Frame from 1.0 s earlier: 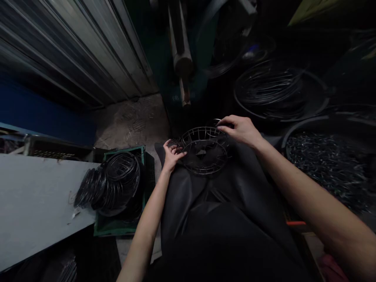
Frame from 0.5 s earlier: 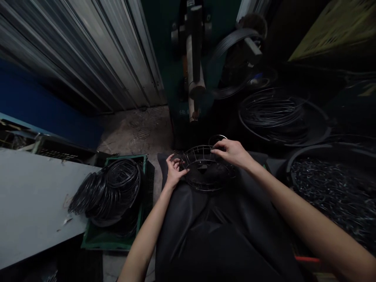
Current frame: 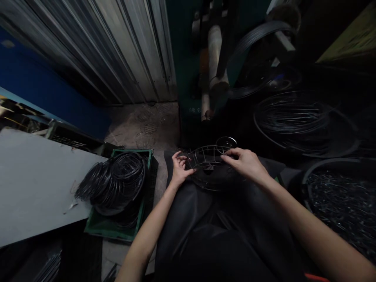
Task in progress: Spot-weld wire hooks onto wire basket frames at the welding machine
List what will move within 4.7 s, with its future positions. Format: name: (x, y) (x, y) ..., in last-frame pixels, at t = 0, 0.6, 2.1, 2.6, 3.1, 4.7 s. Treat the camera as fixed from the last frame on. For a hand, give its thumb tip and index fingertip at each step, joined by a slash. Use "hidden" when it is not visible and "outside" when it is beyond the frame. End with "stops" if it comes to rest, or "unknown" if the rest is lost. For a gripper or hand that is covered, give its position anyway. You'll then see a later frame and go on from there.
round wire basket frame: (211, 166) (207, 135) (208, 136) (206, 135) (204, 136) (203, 137)
left hand: (196, 169)/(181, 152) (193, 144)/(175, 126) (189, 133)/(171, 120) (187, 130)/(172, 117) (188, 129)/(173, 116) (185, 126)/(171, 113)
right hand: (223, 155)/(223, 157) (218, 126)/(218, 128) unknown

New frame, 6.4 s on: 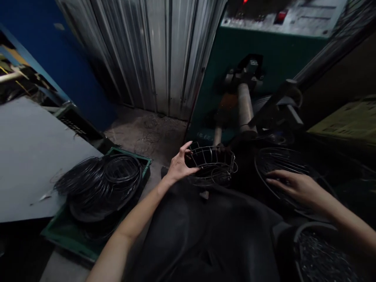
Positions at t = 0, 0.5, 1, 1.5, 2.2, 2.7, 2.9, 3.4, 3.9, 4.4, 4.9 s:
round wire basket frame: (210, 164) (219, 176) (227, 213) (228, 214) (226, 215) (226, 213) (224, 221) (227, 220) (230, 225) (221, 217) (219, 212)
left hand: (200, 170)/(190, 143) (199, 180)/(191, 154) (210, 215)/(216, 196) (218, 203)/(226, 194) (220, 200)/(217, 201) (218, 203)/(222, 203) (218, 214)/(221, 215) (218, 215)/(223, 216) (218, 217)/(225, 213) (206, 240)/(211, 233) (214, 239)/(209, 227)
right hand: (269, 182)/(264, 182) (243, 176)/(235, 175) (227, 194)/(220, 194) (226, 190)/(220, 189) (221, 194)/(218, 193) (221, 197)/(216, 193) (223, 209)/(218, 206) (223, 201)/(217, 198) (226, 207)/(219, 203) (225, 200)/(217, 197) (223, 192)/(215, 190)

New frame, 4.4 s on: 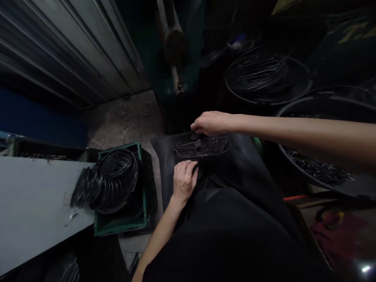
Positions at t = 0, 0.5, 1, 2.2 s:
round wire basket frame: (201, 146) (200, 145) (199, 148) (197, 156)
left hand: (196, 169)/(196, 162) (203, 165)/(199, 160) (200, 154)/(195, 155) (197, 156)/(201, 153)
right hand: (197, 132)/(193, 134) (195, 127)/(190, 130) (197, 129)/(194, 132) (207, 143)/(204, 146)

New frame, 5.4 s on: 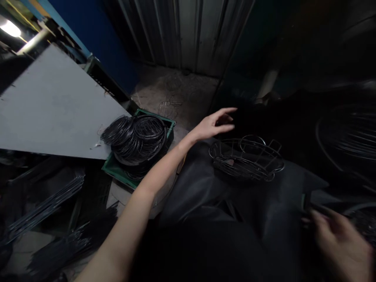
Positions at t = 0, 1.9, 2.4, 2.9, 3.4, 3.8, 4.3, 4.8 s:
round wire basket frame: (246, 159) (258, 133) (254, 135) (251, 137) (284, 121) (280, 117) (285, 111) (291, 104)
small wire hook: (307, 213) (260, 145) (262, 139) (264, 132) (266, 126) (263, 123) (267, 117) (271, 111)
left hand: (236, 133)/(242, 114) (249, 131)/(260, 124) unknown
right hand: (304, 210)/(302, 208) (268, 142)/(267, 144) unknown

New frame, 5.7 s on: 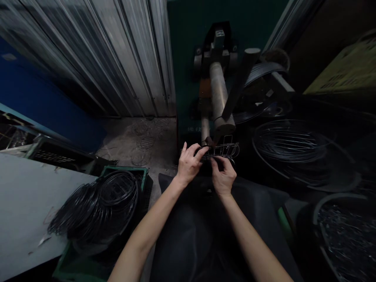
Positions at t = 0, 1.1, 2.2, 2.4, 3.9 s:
round wire basket frame: (219, 153) (217, 152) (217, 153) (216, 153) (224, 189)
left hand: (200, 159)/(207, 148) (199, 159)/(205, 148) (202, 159)/(204, 149) (204, 159)/(203, 148) (215, 213)/(230, 225)
right hand: (213, 159)/(213, 158) (212, 160)/(211, 160) (212, 162)/(210, 160) (212, 159)/(209, 159) outside

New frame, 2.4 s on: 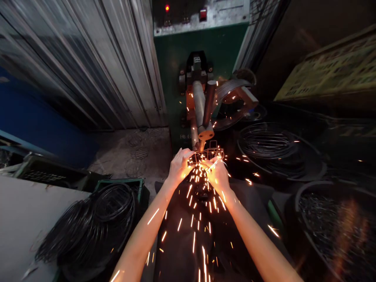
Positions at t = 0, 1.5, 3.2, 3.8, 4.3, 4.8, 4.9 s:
round wire basket frame: (206, 156) (214, 186) (221, 225) (217, 208) (221, 207) stops
left hand: (196, 163)/(194, 153) (208, 210)/(221, 217) outside (207, 205)/(212, 200) (209, 219)/(208, 196) (205, 216)/(210, 197) (205, 216)/(210, 197)
right hand: (203, 162)/(201, 163) (352, 240)/(350, 243) unknown

